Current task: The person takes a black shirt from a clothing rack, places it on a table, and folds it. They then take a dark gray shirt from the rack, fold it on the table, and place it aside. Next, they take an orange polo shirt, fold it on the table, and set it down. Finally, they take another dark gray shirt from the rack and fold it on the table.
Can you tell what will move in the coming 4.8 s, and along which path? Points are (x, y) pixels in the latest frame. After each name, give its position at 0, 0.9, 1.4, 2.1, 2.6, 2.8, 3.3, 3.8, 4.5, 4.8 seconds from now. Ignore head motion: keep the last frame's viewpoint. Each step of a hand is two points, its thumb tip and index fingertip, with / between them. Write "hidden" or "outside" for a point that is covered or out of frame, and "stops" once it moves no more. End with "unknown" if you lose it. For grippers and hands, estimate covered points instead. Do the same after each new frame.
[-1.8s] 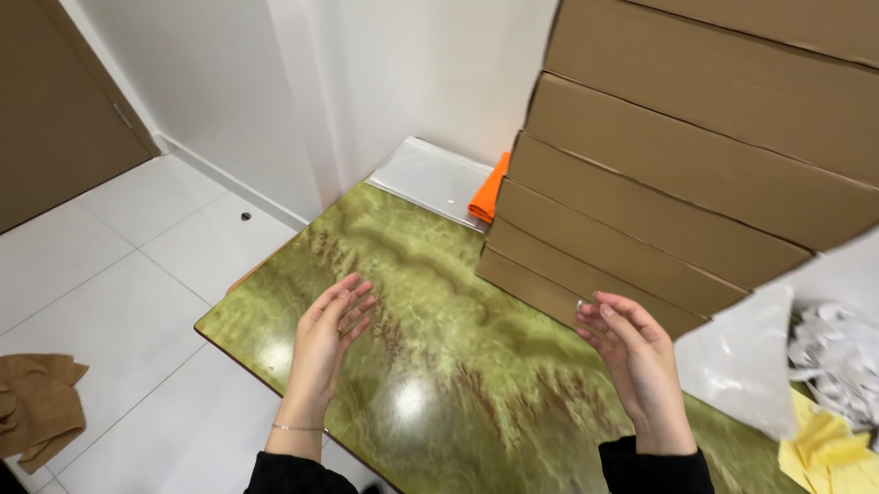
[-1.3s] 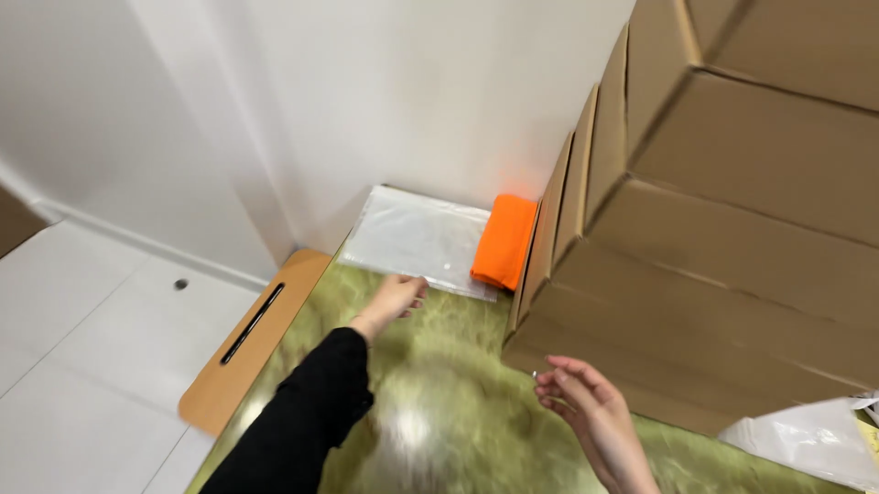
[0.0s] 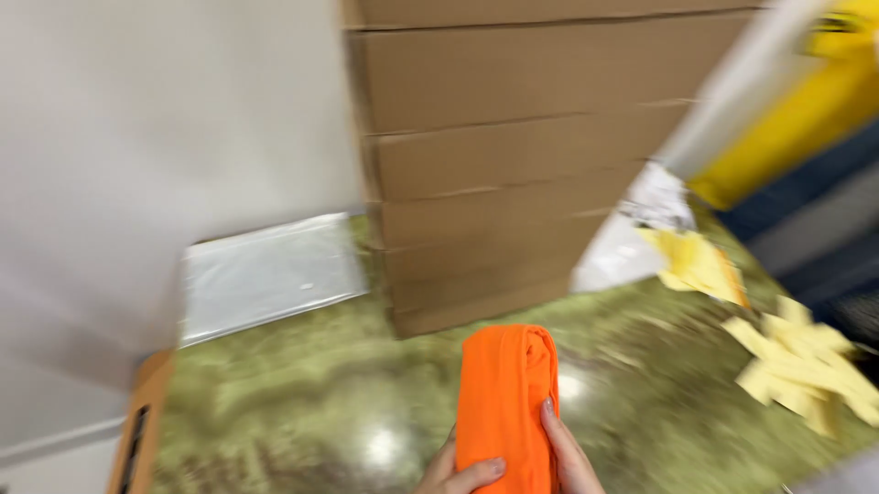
orange polo shirt: (507, 409) outside outside outside outside outside outside outside outside outside
left hand: (501, 462)/(502, 421) outside outside outside outside outside outside outside outside outside
right hand: (547, 403)/(519, 395) outside outside outside outside outside outside outside unknown

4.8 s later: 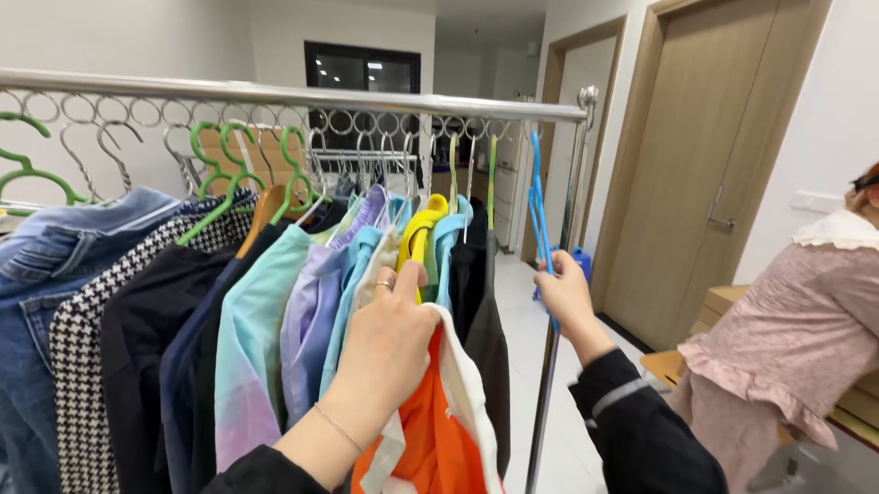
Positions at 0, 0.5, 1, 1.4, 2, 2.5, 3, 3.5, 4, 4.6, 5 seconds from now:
orange polo shirt: (439, 425) outside outside outside outside outside outside (682, 488) (567, 289) (520, 273) (535, 305)
blue plastic hanger: (540, 220) outside outside outside outside outside outside (762, 411) (554, 191) (529, 176) (529, 176)
left hand: (402, 328)/(412, 342) (403, 453)/(415, 434) outside outside outside outside outside (571, 474)/(537, 428) (529, 304)/(499, 289) (545, 334)/(531, 316) (542, 416)/(525, 389)
right hand: (543, 280)/(542, 273) outside outside outside outside outside outside outside (566, 266)/(561, 260) (526, 284)/(530, 262) (546, 396)/(547, 373)

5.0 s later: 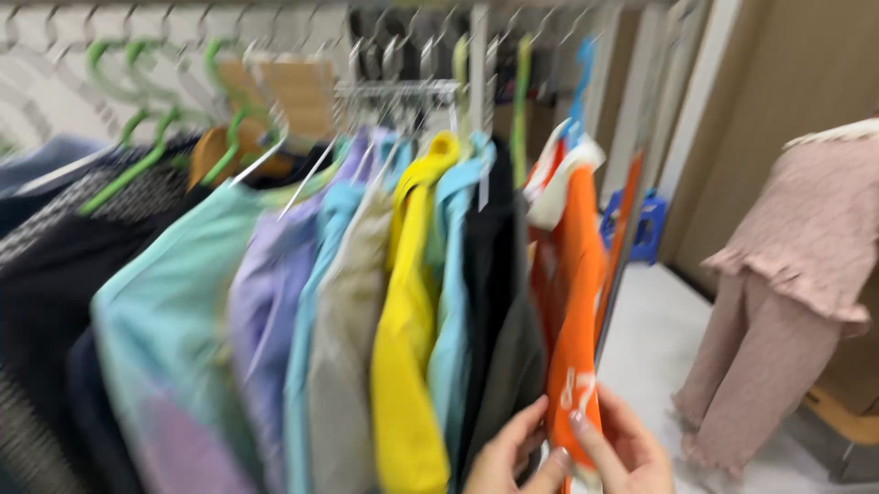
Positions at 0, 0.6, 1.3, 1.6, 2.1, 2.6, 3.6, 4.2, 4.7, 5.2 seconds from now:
orange polo shirt: (570, 295) (585, 377) stops
left hand: (566, 446)/(549, 400) outside unknown
right hand: (574, 419)/(580, 384) outside outside outside unknown

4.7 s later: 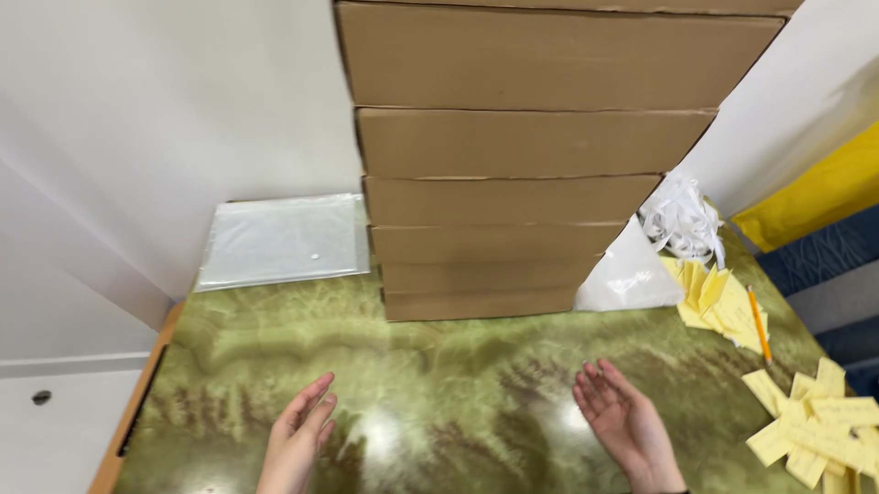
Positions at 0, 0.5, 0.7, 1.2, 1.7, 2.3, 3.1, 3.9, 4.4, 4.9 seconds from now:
pile of yellow paper slips: (813, 423) (813, 423) (813, 423) (813, 423) (813, 423) (813, 423) (756, 417) (814, 430) (839, 432) (839, 432)
left hand: (333, 400)/(332, 380) (241, 405)/(257, 371) (267, 416)/(284, 387) (392, 415)/(406, 398) outside/(737, 483) outside (819, 411)/(831, 427) (786, 412)/(775, 393) outside unknown
right hand: (607, 374)/(603, 363) (580, 378)/(566, 356) (586, 384)/(572, 361) outside/(704, 486) outside outside outside outside outside unknown

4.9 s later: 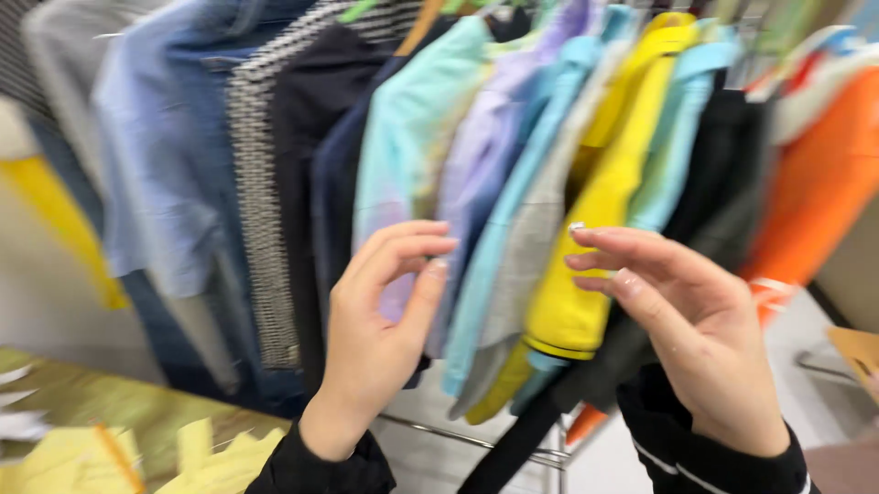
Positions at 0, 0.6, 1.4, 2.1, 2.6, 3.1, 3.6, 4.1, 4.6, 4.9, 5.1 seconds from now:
orange polo shirt: (817, 192) (817, 192) outside (822, 304) (743, 335) outside outside outside outside outside hidden
blue plastic hanger: (838, 41) (838, 41) outside outside outside (877, 147) hidden hidden hidden hidden hidden
left hand: (436, 263)/(453, 252) outside outside (863, 241)/(823, 266) (786, 294)/(789, 314) (709, 410)/(719, 417) outside outside outside unknown
right hand: (620, 280)/(595, 240) outside outside outside outside/(873, 60) outside/(728, 491) outside outside outside outside outside

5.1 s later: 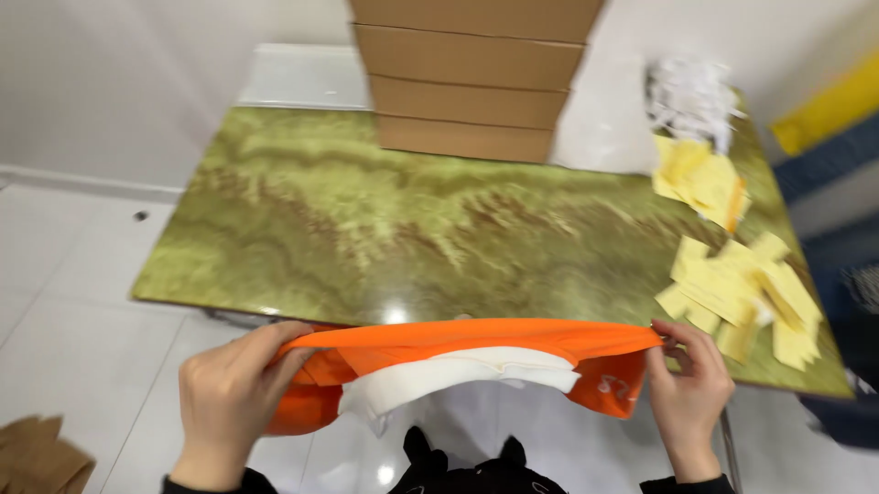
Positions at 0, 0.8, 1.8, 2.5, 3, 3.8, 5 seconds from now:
orange polo shirt: (460, 357) (416, 229) (427, 235) (423, 239) (426, 268) (423, 269) (417, 271)
left hand: (299, 333)/(298, 335) (235, 126)/(237, 133) (373, 183)/(361, 194) (311, 207)/(311, 201) (310, 297)/(298, 309) (314, 206)/(317, 184) (287, 226)/(284, 234)
right hand: (660, 340)/(654, 327) (597, 137)/(591, 127) (480, 199)/(485, 204) (512, 241)/(520, 233) (523, 340)/(542, 357) (554, 238)/(584, 236) (575, 279)/(588, 277)

